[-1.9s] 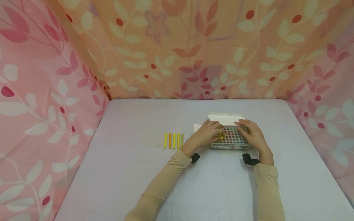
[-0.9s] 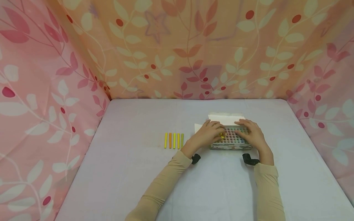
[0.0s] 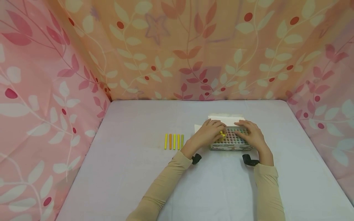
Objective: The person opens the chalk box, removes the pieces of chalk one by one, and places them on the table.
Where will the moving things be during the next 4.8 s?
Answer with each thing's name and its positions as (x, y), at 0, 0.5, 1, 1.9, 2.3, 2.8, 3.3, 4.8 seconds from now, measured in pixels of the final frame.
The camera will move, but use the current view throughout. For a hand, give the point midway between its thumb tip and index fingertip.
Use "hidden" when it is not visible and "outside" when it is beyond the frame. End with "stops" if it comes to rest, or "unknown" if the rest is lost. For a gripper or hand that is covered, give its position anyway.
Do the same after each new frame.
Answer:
yellow chalk stick: (224, 134) (225, 133) (221, 131) (204, 130) (198, 131) (187, 130) (177, 130) (161, 142)
left hand: (224, 136) (225, 135) (222, 133) (204, 129) (195, 130) (184, 129) (174, 127) (161, 134)

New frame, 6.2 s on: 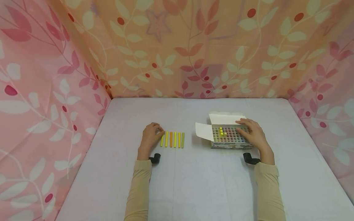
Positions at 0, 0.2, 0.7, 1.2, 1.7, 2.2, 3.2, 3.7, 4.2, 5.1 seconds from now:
left hand: (162, 132) (162, 132) (164, 131) (174, 126) (188, 126) (202, 128) (223, 134) (226, 135) (226, 134) (225, 128)

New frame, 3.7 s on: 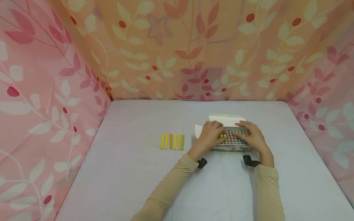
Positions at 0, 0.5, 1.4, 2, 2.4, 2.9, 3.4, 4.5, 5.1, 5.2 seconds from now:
pale yellow chalk stick: (225, 136) (225, 135) (225, 131) (219, 130) (210, 131) (198, 129) (187, 127) (168, 132) (160, 138) (159, 139)
left hand: (225, 137) (226, 136) (225, 130) (218, 130) (210, 129) (197, 127) (186, 125) (167, 129) (159, 132) (158, 133)

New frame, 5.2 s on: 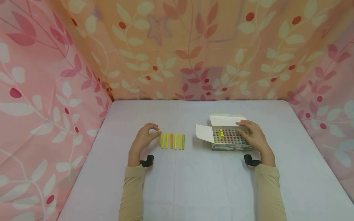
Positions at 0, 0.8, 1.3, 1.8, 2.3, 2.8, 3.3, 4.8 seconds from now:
left hand: (159, 133) (157, 133) (159, 135) (160, 135) (159, 135) (159, 133) (166, 131) (199, 126)

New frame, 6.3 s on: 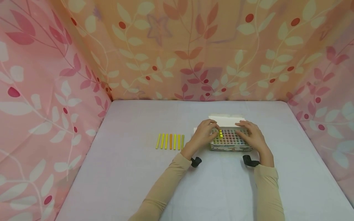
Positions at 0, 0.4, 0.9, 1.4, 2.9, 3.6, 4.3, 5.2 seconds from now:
yellow chalk stick: (221, 131) (221, 131) (220, 130) (220, 130) (220, 126) (211, 124) (195, 125) (175, 124)
left hand: (219, 132) (220, 131) (220, 131) (220, 131) (220, 123) (211, 122) (194, 122) (173, 121)

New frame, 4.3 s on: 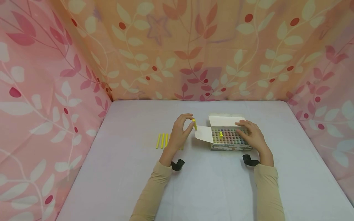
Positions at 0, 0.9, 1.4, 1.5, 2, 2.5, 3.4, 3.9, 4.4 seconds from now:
yellow chalk stick: (195, 125) (174, 124) (166, 127) (165, 128) (156, 136) (154, 140) stops
left hand: (194, 121) (173, 121) (164, 123) (163, 124) (155, 130) (153, 134) (154, 135) (154, 135) (155, 132)

